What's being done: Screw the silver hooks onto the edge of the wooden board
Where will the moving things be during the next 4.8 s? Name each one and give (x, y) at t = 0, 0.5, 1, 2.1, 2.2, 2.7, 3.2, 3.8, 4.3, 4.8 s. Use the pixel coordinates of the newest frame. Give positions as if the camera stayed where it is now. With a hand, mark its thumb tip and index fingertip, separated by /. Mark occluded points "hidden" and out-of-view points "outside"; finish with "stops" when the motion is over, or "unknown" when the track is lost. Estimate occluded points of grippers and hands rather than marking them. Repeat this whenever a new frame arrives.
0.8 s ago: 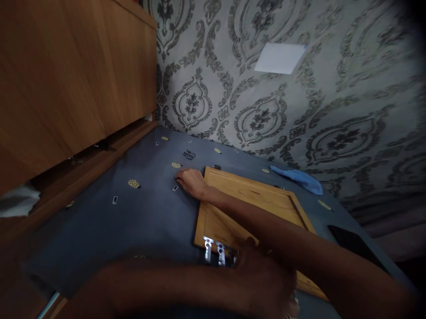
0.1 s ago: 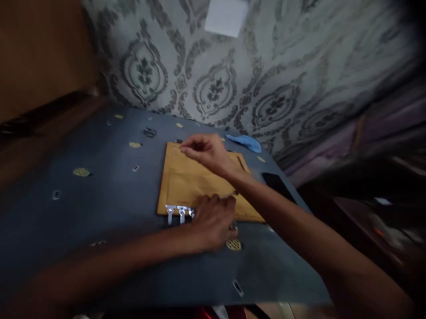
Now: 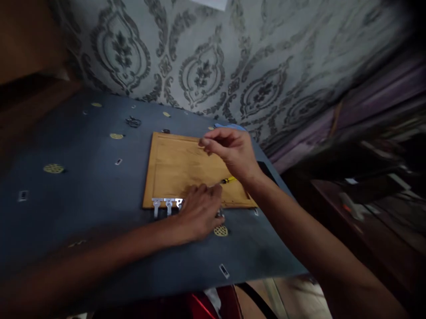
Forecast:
yellow-handled screwdriver: (225, 181) (225, 181) (225, 181) (225, 181) (225, 181) (225, 181) (225, 181) (225, 181) (232, 180) (248, 180)
small metal screw: (200, 144) (225, 198) (222, 201) hidden hidden hidden hidden (222, 201) (222, 201) hidden
right hand: (197, 139)/(199, 141) (226, 199)/(225, 201) (224, 206)/(222, 204) (222, 207)/(216, 204) (222, 206)/(217, 204) (223, 206)/(219, 205) (223, 207)/(220, 207) (238, 187)/(234, 177) (243, 185)/(243, 182) (244, 180)/(251, 177)

